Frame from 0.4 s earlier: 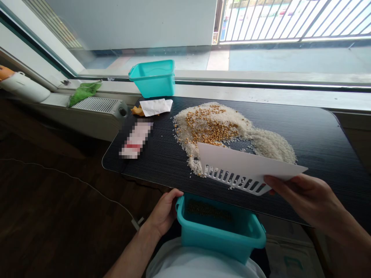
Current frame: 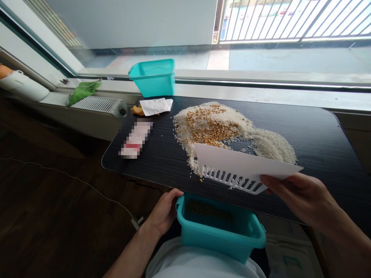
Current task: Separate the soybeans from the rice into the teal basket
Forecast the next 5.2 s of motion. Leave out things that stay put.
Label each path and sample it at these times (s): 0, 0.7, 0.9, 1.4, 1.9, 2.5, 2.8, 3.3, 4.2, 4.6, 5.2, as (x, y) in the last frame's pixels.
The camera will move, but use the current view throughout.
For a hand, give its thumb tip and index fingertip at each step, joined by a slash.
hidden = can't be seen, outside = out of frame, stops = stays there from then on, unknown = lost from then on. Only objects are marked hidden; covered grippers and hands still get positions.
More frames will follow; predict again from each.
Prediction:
white slotted plastic scraper: (241, 167) (242, 174) (238, 170) (227, 170) (232, 183) (222, 194) (264, 180) (297, 163) (255, 145) (239, 145) (235, 157)
left hand: (184, 192)/(181, 196) (183, 192)/(180, 198) (183, 192)/(183, 196) (183, 192)/(184, 194) (183, 192)/(182, 197) (183, 193)/(182, 198) (183, 192)/(185, 193) (182, 192)/(183, 195) (183, 191)/(183, 194) (182, 192)/(184, 191) (183, 192)/(185, 190)
right hand: (257, 180)/(258, 184) (260, 185)/(256, 186) (256, 181)/(255, 184) (244, 178)/(242, 182) (258, 192)/(252, 193) (242, 209)/(233, 210) (278, 203)/(272, 198) (308, 188)/(299, 187) (271, 161)/(265, 160) (254, 153)/(248, 156) (252, 161)/(244, 165)

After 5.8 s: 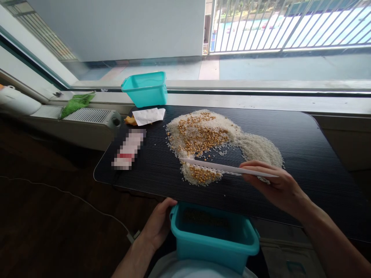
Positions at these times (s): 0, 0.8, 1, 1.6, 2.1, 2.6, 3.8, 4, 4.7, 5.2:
white slotted plastic scraper: (226, 168) (236, 178) (237, 177) (244, 191) (234, 195) (251, 183) (250, 189) (255, 196) (257, 177) (249, 179)
right hand: (247, 172)/(238, 175) (253, 184)/(245, 185) (256, 186)/(249, 186) (264, 199)/(256, 199) (251, 201)/(246, 203) (270, 197)/(263, 194) (268, 199)/(262, 195) (277, 210)/(270, 205) (275, 194)/(275, 196) (269, 196)/(268, 197)

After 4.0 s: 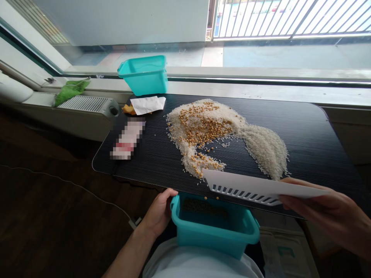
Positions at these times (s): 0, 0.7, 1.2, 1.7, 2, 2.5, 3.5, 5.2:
white slotted plastic scraper: (260, 188) (262, 169) (254, 171) (249, 178) (238, 190) (239, 184) (241, 173) (229, 188)
right hand: (283, 203)/(275, 198) (280, 187)/(278, 188) (275, 189)/(271, 190) (271, 192)/(265, 192) (259, 196)/(254, 198) unknown

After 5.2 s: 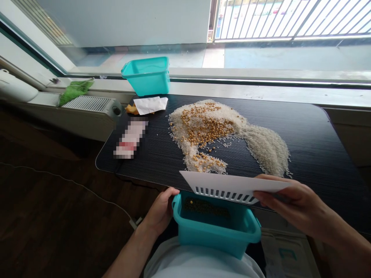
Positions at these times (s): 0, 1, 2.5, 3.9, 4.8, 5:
white slotted plastic scraper: (231, 187) (269, 165) (267, 175) (262, 177) (262, 184) (263, 191)
right hand: (251, 192)/(249, 193) (283, 183)/(284, 183) (286, 193)/(285, 194) (283, 194)/(279, 195) (287, 201)/(281, 201) (288, 207)/(285, 210)

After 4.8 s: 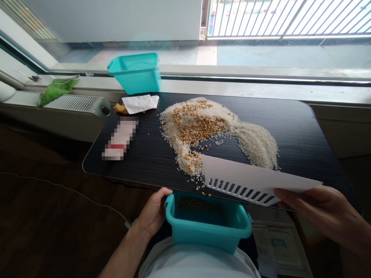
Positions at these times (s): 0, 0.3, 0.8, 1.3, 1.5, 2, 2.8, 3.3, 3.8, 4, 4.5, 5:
white slotted plastic scraper: (253, 180) (253, 186) (243, 187) (235, 179) (232, 175) (245, 180) (247, 159) (248, 168) (269, 183) (277, 191) (261, 189) (253, 189)
right hand: (275, 195)/(270, 195) (276, 201)/(274, 204) (263, 197)/(263, 199) unknown

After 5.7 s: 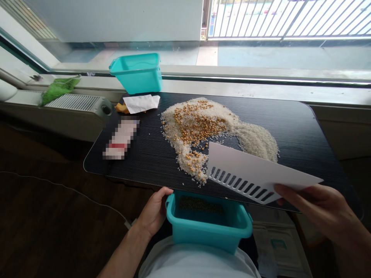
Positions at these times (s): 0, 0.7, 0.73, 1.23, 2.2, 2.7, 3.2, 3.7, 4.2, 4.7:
white slotted plastic scraper: (255, 173) (238, 170) (239, 170) (236, 172) (216, 175) (204, 171) (220, 178) (243, 177) (242, 182) (247, 164)
right hand: (274, 189)/(269, 183) (258, 184)/(255, 182) (259, 184)/(255, 183) (256, 184)/(250, 180) (233, 184)/(230, 186) (222, 178)/(217, 181) (241, 183)/(239, 188) (265, 191)/(260, 192) (265, 196)/(264, 197) (266, 179)/(263, 180)

